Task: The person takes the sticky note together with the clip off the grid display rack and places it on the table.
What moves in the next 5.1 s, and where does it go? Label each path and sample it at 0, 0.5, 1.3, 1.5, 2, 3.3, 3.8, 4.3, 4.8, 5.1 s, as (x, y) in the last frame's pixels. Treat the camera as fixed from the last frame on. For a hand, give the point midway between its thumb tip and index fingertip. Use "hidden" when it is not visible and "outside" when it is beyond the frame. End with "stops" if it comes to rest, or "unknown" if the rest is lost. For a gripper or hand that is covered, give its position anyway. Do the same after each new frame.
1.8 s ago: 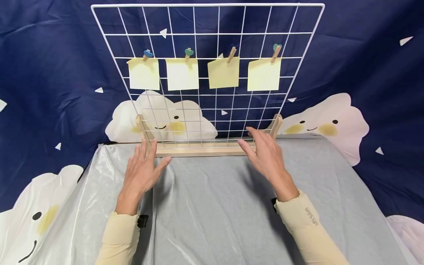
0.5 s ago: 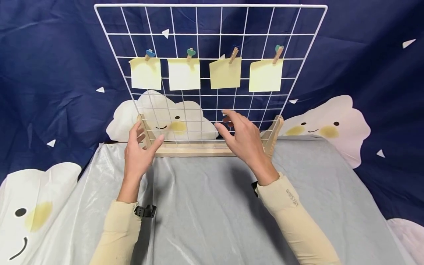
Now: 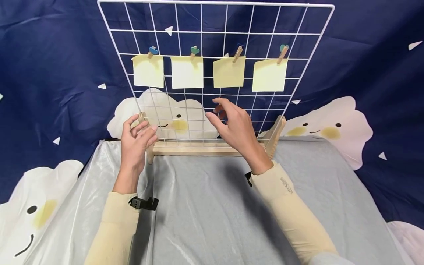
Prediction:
yellow sticky note: (148, 71) (148, 71) (148, 71) (148, 71) (148, 71) (147, 72) (148, 71) (148, 76) (147, 81) (147, 83)
wooden clip with blue heart: (152, 52) (152, 52) (152, 52) (152, 52) (152, 52) (152, 52) (152, 52) (157, 53) (171, 63) (182, 71)
left hand: (152, 121) (150, 115) (149, 102) (148, 97) (148, 89) (144, 81) (144, 83) (144, 86) (144, 92) (144, 94)
right hand: (215, 108) (205, 96) (192, 77) (187, 72) (174, 71) (158, 50) (160, 51) (166, 51) (180, 60) (191, 69)

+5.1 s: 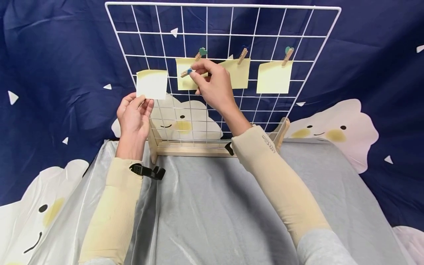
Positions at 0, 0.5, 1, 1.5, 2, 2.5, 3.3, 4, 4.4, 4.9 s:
yellow sticky note: (152, 85) (151, 92) (148, 99) (146, 107) (145, 119) (143, 126) (140, 137) (133, 148) (132, 155) (131, 162)
wooden clip with blue heart: (187, 73) (203, 79) (220, 84) (238, 94) (255, 110) (265, 119) (276, 133) (282, 142) (284, 147) (288, 150)
left hand: (148, 95) (147, 103) (144, 110) (141, 117) (140, 128) (138, 135) (138, 146) (130, 156) (128, 163) (127, 170)
right hand: (196, 70) (213, 77) (229, 84) (248, 94) (265, 110) (274, 119) (285, 133) (289, 143) (292, 147) (295, 150)

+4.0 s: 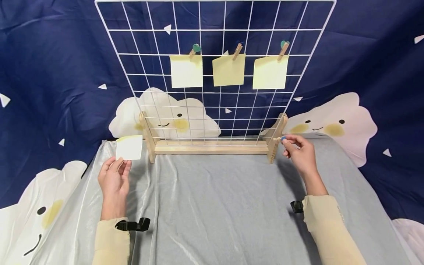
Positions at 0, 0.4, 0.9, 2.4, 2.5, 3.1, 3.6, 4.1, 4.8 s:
yellow sticky note: (129, 148) (129, 155) (127, 162) (128, 173) (128, 172) (126, 174) stops
wooden clip with blue heart: (280, 138) (282, 143) (285, 146) (287, 157) stops
left hand: (126, 157) (126, 163) (124, 170) (126, 181) (126, 182) (124, 182) (123, 182) (124, 176) (130, 166)
right hand: (287, 139) (290, 143) (293, 145) (295, 156) (295, 157) (296, 156) (300, 151) (294, 145) (284, 133)

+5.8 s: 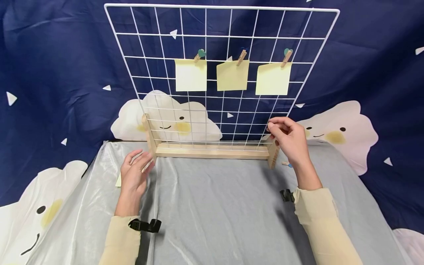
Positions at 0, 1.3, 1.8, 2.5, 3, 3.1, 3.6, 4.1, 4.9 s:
left hand: (151, 152) (172, 131) (176, 123) (180, 115) (183, 108) (183, 106) (186, 100) (186, 95) (184, 90)
right hand: (273, 124) (255, 99) (243, 87) (236, 77) (230, 72) (229, 72) (217, 65) (209, 57) (206, 53)

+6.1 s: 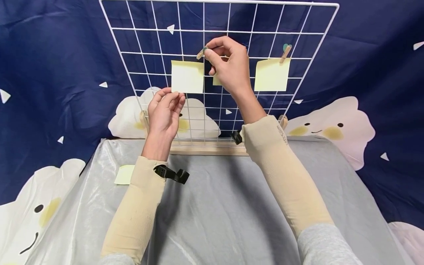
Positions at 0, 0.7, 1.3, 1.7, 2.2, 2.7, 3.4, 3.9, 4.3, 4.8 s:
yellow sticky note: (187, 77) (185, 86) (179, 96) (175, 103) (172, 110) (170, 116) (167, 130) (167, 134) (165, 140) (161, 150)
wooden clip with green heart: (202, 53) (222, 72) (237, 84) (243, 90) (253, 98) (260, 106) (264, 121) (271, 127) (278, 134) (288, 137)
left hand: (180, 92) (178, 100) (173, 109) (169, 116) (166, 123) (165, 129) (164, 141) (163, 145) (160, 151) (157, 160)
right hand: (211, 50) (231, 69) (245, 81) (252, 88) (261, 96) (268, 105) (273, 119) (280, 125) (287, 132) (296, 134)

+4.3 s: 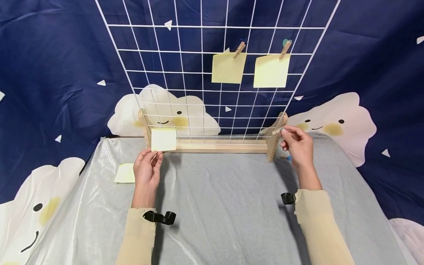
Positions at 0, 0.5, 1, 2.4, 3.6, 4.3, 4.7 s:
yellow sticky note: (164, 139) (159, 149) (158, 158) (157, 169) (158, 173) stops
wooden clip with green heart: (278, 131) (288, 134) (291, 139) (290, 155) stops
left hand: (159, 150) (156, 159) (155, 167) (153, 179) (159, 164) (169, 153) (179, 147)
right hand: (287, 129) (296, 131) (299, 136) (298, 156) (298, 133) (289, 123) (283, 119)

